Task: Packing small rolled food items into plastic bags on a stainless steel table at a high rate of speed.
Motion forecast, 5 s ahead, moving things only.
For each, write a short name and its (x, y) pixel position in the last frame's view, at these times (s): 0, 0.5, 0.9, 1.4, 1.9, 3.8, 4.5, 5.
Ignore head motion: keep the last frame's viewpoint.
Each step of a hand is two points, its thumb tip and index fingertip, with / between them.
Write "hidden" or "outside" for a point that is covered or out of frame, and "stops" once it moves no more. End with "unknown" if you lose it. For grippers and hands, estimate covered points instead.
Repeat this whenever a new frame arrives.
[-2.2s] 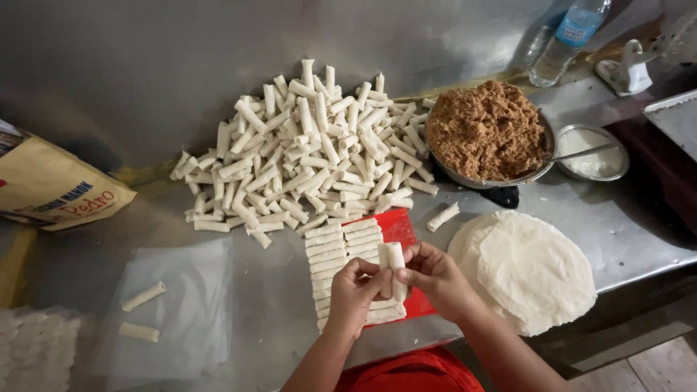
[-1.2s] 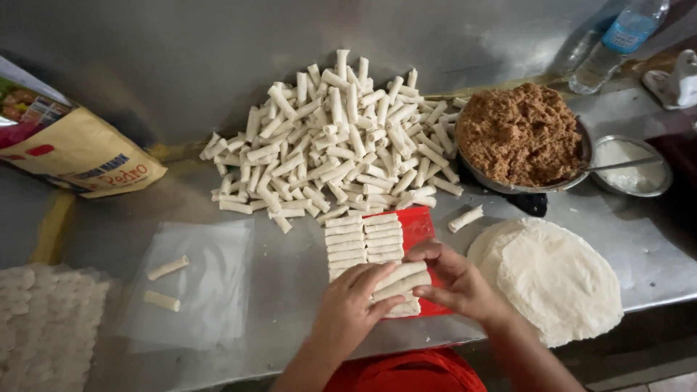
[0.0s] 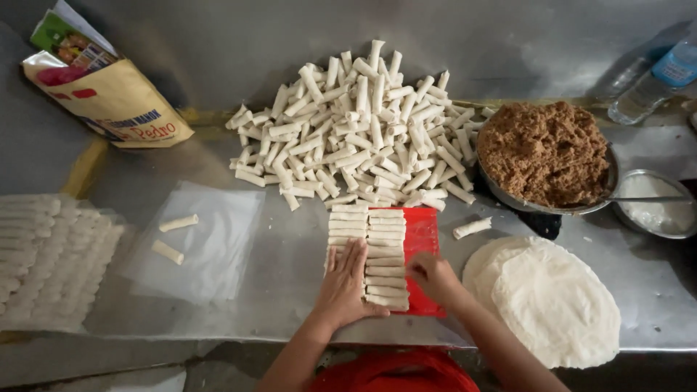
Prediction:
left hand: (392, 314)/(364, 243) (394, 313)/(359, 241) (395, 315)/(360, 242) (394, 307)/(372, 249) (387, 315)/(361, 247) (308, 237)/(321, 212) (391, 301)/(372, 241) (387, 300)/(374, 244)
right hand: (414, 269)/(413, 273) (386, 255)/(384, 249) (387, 254)/(385, 255) (402, 254)/(400, 256) (295, 186)/(294, 180) (413, 236)/(405, 216) (379, 243)/(372, 237) (369, 180)/(373, 180)

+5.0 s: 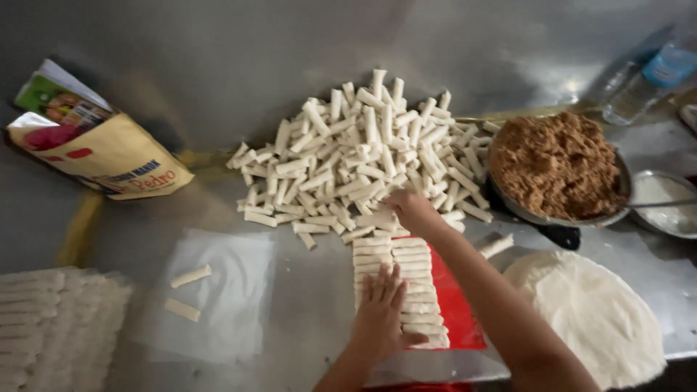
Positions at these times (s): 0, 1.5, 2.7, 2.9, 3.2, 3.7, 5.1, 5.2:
spring roll: hidden (389, 190) (407, 268) hidden hidden hidden hidden hidden
spring roll: hidden hidden hidden hidden (432, 167) (412, 242) stops
left hand: (431, 341)/(406, 280) (434, 341)/(413, 285) (432, 342)/(411, 278) (432, 341)/(410, 280) (433, 339)/(410, 279) (435, 322)/(417, 267) (414, 303)/(413, 272) (414, 303)/(413, 272)
right hand: (388, 211)/(392, 210) (392, 205)/(380, 189) (417, 275)/(415, 277) (452, 203)/(439, 203) (430, 172)/(432, 179) (433, 255)/(429, 251) (432, 345)/(432, 330) (430, 344)/(431, 329)

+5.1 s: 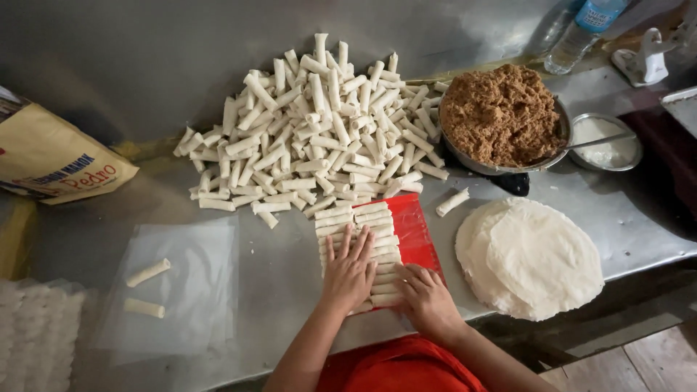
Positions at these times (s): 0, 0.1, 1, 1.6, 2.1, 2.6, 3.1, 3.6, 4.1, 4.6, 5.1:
spring roll: hidden hidden (414, 181) (391, 191) (372, 212) (369, 216) (370, 206) (370, 206) (370, 206) (370, 206) hidden
spring roll: hidden hidden hidden hidden hidden hidden hidden hidden (379, 138) (373, 185) (369, 205)
left hand: (377, 262)/(374, 233) (377, 263)/(374, 233) (377, 261)/(373, 229) (388, 223)/(367, 190) (364, 219)/(370, 204) (328, 222)/(309, 207) (310, 241)/(304, 209) (342, 244)/(316, 210) (353, 247)/(335, 217) (358, 238)/(335, 206) (393, 252)/(368, 209)
right hand: (397, 298)/(396, 284) (395, 297)/(395, 284) (427, 190)/(411, 179) (402, 192)/(395, 176) (384, 219)/(382, 215) (385, 226)/(373, 228) (387, 216)/(386, 192) (392, 144)/(394, 156) (370, 146)/(375, 149) (376, 193)/(378, 189) (380, 217)/(370, 215)

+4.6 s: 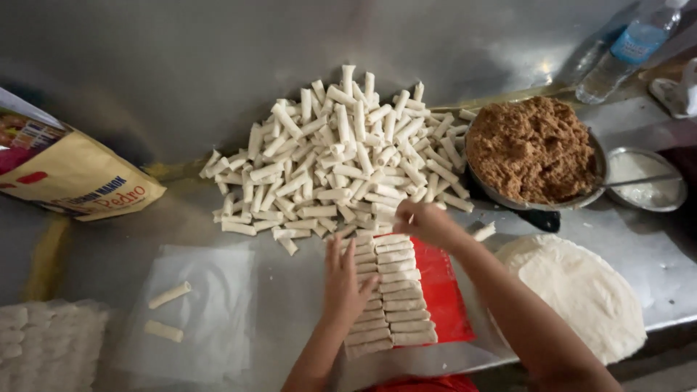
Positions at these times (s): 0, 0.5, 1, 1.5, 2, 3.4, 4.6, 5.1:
spring roll: (394, 221) (389, 241) (389, 240) (389, 240) hidden hidden hidden hidden
spring roll: hidden hidden hidden (348, 165) (396, 213) hidden hidden hidden
spring roll: hidden hidden hidden hidden hidden (342, 202) (401, 246) (401, 245)
left hand: (378, 276)/(355, 241) (414, 293)/(389, 247) (405, 288)/(390, 250) (406, 287)/(389, 248) (414, 282)/(385, 244) (416, 288)/(392, 246) (426, 285)/(390, 240) (397, 261)/(375, 230)
right hand: (398, 228)/(400, 224) (400, 253)/(391, 250) (396, 191)/(378, 182) (356, 176)/(347, 170) (401, 223)/(397, 213) (353, 203)/(347, 201) (418, 240)/(403, 246) (385, 273)/(371, 240)

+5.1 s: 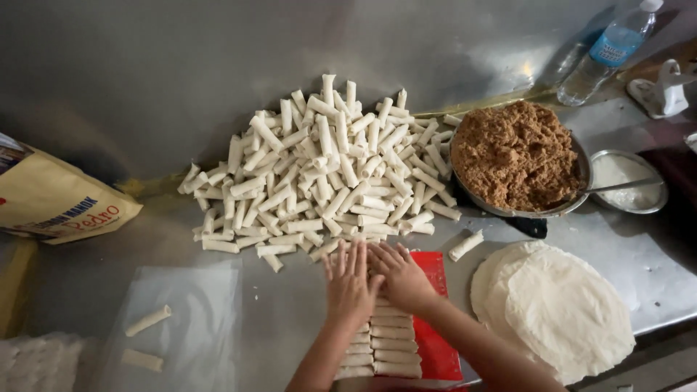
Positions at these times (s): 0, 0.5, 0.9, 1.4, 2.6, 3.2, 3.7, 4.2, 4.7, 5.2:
clear plastic bag: (179, 331) (179, 331) (179, 331) (179, 331) (179, 331) (179, 331) (179, 331) (179, 331) (181, 334) (139, 257)
left hand: (385, 274)/(362, 242) (359, 278)/(355, 253) (349, 277)/(341, 248) (375, 287)/(366, 259) (416, 364)/(387, 306) (343, 333)/(333, 295) (323, 294)/(327, 260) (328, 297)/(323, 256) (200, 337)/(192, 328) (95, 275)/(104, 273)
right hand: (374, 286)/(358, 253) (387, 275)/(378, 252) (394, 268)/(389, 241) (379, 282)/(375, 259) (380, 265)/(381, 239) (414, 313)/(415, 281) (433, 259)/(417, 249) (404, 271)/(410, 235) (373, 279)/(378, 246) (403, 251)/(395, 231)

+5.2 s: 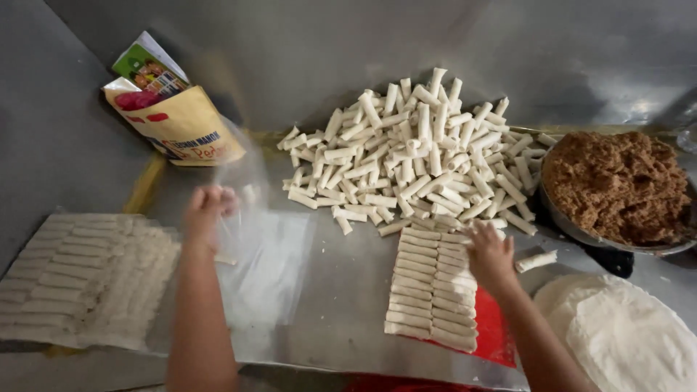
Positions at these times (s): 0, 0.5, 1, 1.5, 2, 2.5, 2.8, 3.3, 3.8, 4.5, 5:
red plastic sheet with rows of rolls: (451, 295) (442, 303) (432, 322) (431, 322) (431, 322) (431, 322) (431, 322) (431, 322) (426, 319) stops
clear plastic bag: (242, 191) (287, 185) (366, 188) (415, 211) (400, 177) (382, 176) (406, 211) (413, 231) (414, 230) (415, 214) (417, 219)
left hand: (218, 190)/(222, 191) (277, 185)/(282, 189) (348, 197)/(348, 200) (404, 224)/(395, 226) (347, 170)/(344, 171) (402, 208)/(404, 213) (429, 243)/(420, 243) (439, 247)/(430, 251) (436, 246)/(431, 248) (430, 243)/(422, 240) (429, 246)/(422, 246)
right hand: (466, 249)/(463, 229) (493, 271)/(488, 266) (500, 337)/(501, 340) (446, 242)/(440, 224) (481, 153)/(473, 156) (462, 217)/(464, 212) (465, 268)/(461, 268) (463, 264)/(460, 265) (449, 263)/(451, 268) (444, 274)/(471, 258) (439, 277)/(495, 252)

